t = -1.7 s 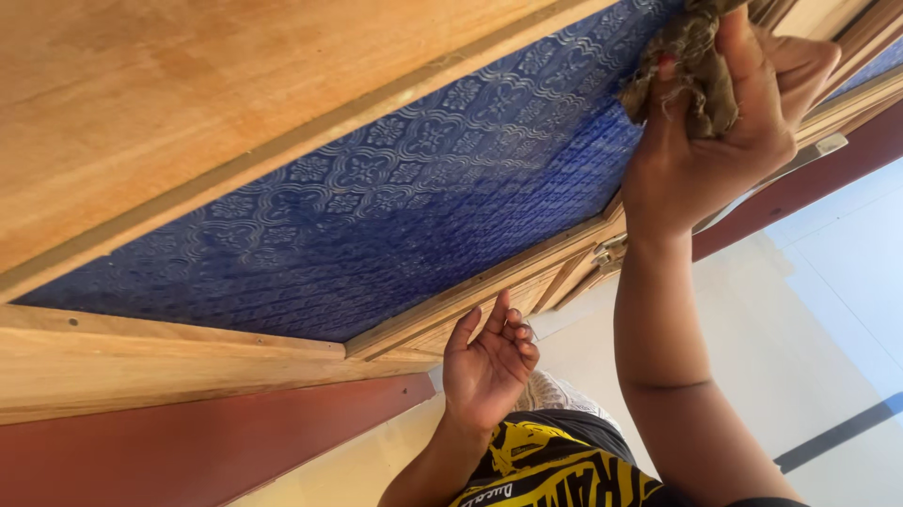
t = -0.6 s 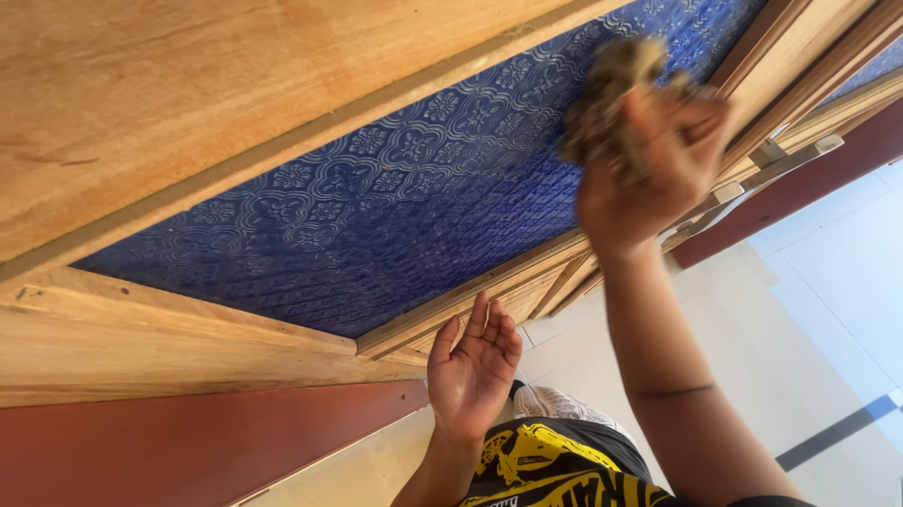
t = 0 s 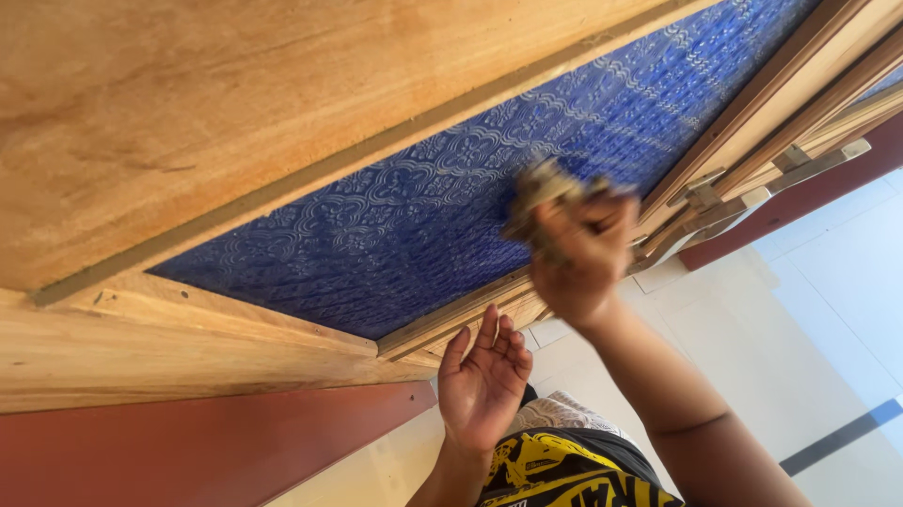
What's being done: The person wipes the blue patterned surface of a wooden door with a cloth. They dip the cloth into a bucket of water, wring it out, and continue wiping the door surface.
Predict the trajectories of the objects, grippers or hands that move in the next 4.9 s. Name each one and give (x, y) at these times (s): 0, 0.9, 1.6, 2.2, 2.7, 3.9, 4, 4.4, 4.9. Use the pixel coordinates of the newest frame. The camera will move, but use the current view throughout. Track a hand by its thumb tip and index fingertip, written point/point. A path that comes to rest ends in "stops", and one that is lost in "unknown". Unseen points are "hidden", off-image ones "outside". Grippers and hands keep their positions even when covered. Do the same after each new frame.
crumpled olive-brown cloth: (547, 204) (693, 126) (466, 171) (637, 82) (618, 94) (642, 197) (641, 196) (757, 61) (663, 165)
left hand: (466, 331)/(492, 313) (487, 327)/(516, 306) (440, 355)/(464, 332) (456, 326)/(489, 299) (503, 323)/(537, 297) (554, 293)/(588, 272) (557, 293)/(593, 271) (556, 294)/(590, 271) (538, 296)/(569, 275)
right hand: (531, 215)/(532, 214) (690, 124)/(704, 112) (473, 200)/(459, 171) (632, 100)/(630, 92) (606, 106)/(615, 71) (620, 218)/(656, 180) (623, 213)/(652, 178) (742, 77)/(781, 21) (652, 191)/(669, 148)

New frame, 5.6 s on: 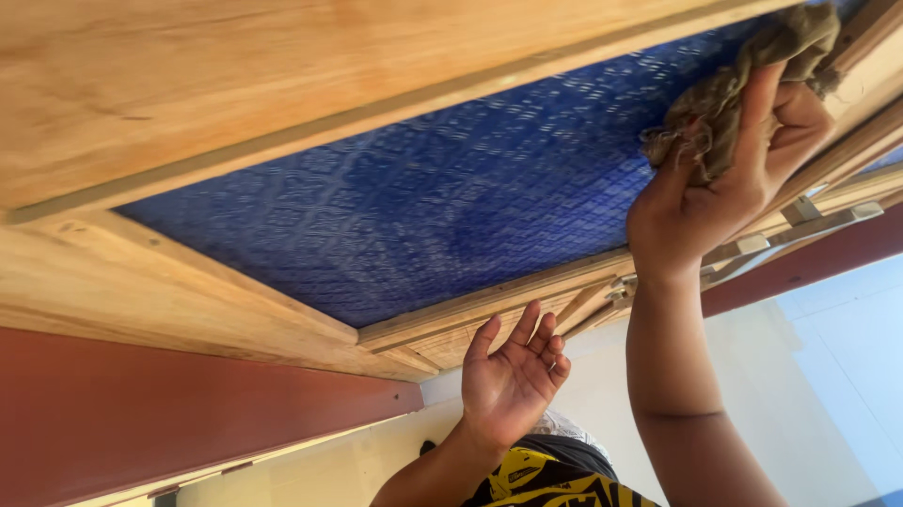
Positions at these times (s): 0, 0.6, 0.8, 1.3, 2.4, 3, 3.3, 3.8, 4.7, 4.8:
crumpled olive-brown cloth: (734, 99) (503, 235) (539, 178) (353, 209) (353, 275) (410, 286) (536, 187) (387, 277) (578, 263) (570, 266)
left hand: (499, 319)/(535, 308) (402, 329)/(436, 310) (387, 338)/(420, 319) (369, 352)/(400, 337) (357, 363)/(382, 351) (347, 380)/(380, 354) (331, 386)/(363, 361) (355, 362)/(385, 342) (384, 351)/(412, 332) (382, 352)/(410, 333)
right hand: (712, 126)/(771, 68) (501, 242)/(505, 214) (529, 187)/(546, 155) (363, 242)/(341, 197) (360, 305)/(331, 281) (405, 275)/(383, 273) (541, 185)/(537, 164) (378, 280)/(362, 275) (575, 267)/(581, 260) (557, 269)/(566, 264)

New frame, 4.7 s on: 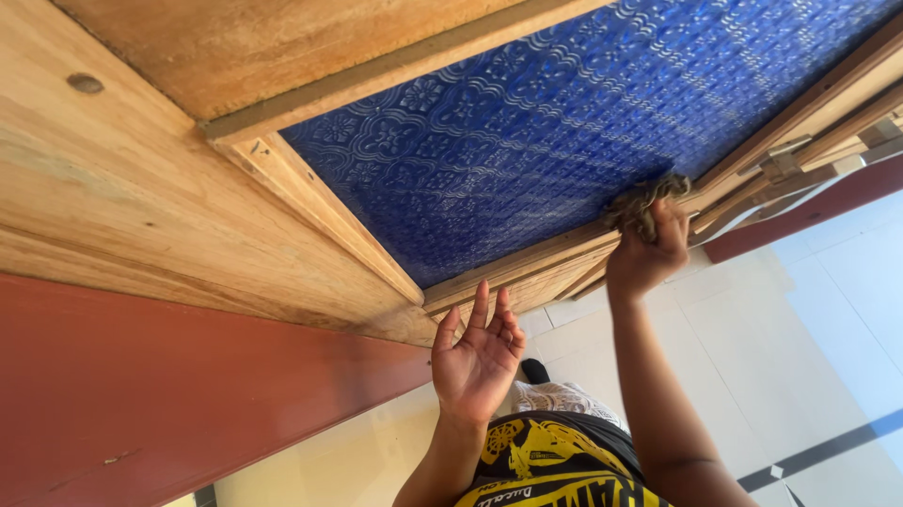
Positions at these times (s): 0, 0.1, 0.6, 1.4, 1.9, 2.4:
crumpled olive-brown cloth: (645, 203) (639, 206) (495, 252) (595, 216) (531, 230) (627, 195)
left hand: (454, 309)/(482, 287) (452, 310)/(479, 288) (428, 303)/(461, 285) (436, 339)/(466, 315) (430, 331)/(459, 311) (449, 331)/(480, 314)
right hand: (640, 208)/(650, 198) (623, 211)/(635, 204) (489, 262)/(493, 259) (584, 213)/(588, 222) (514, 234)/(511, 244) (617, 197)/(619, 210)

